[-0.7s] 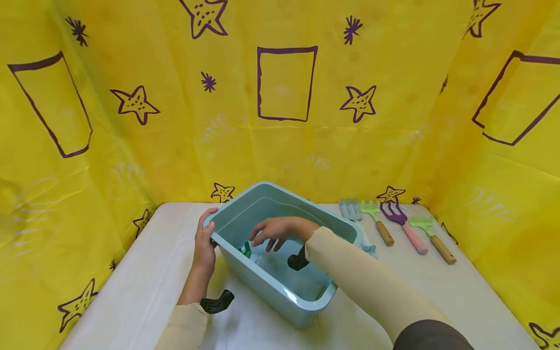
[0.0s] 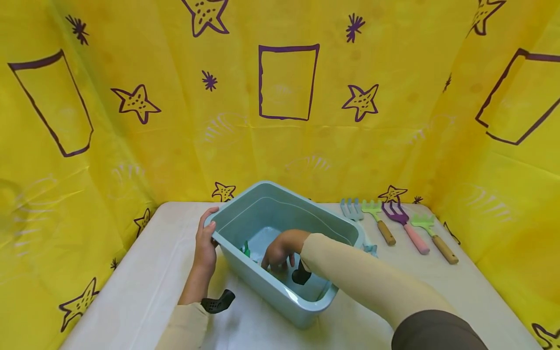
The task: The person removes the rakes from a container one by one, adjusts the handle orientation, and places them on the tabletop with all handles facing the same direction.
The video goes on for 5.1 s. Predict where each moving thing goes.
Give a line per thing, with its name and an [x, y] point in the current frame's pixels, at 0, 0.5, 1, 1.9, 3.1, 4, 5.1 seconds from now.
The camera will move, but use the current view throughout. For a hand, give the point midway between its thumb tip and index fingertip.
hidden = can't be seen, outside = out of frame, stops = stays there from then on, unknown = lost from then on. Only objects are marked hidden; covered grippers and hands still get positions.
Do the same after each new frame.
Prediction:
dark green rake with pale wooden handle: [247, 251] [262, 252] [265, 245] [263, 245] [269, 194] [318, 177] [384, 219]
right hand: [263, 274] [265, 266] [265, 256] [273, 258] [269, 214] [313, 195] [383, 235]

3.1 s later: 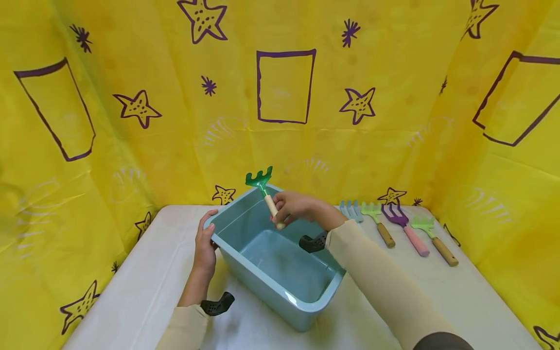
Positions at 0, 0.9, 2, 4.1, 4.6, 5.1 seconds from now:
dark green rake with pale wooden handle: [267, 196] [315, 179] [382, 221] hidden hidden [446, 277]
right hand: [267, 216] [311, 197] [381, 236] unknown

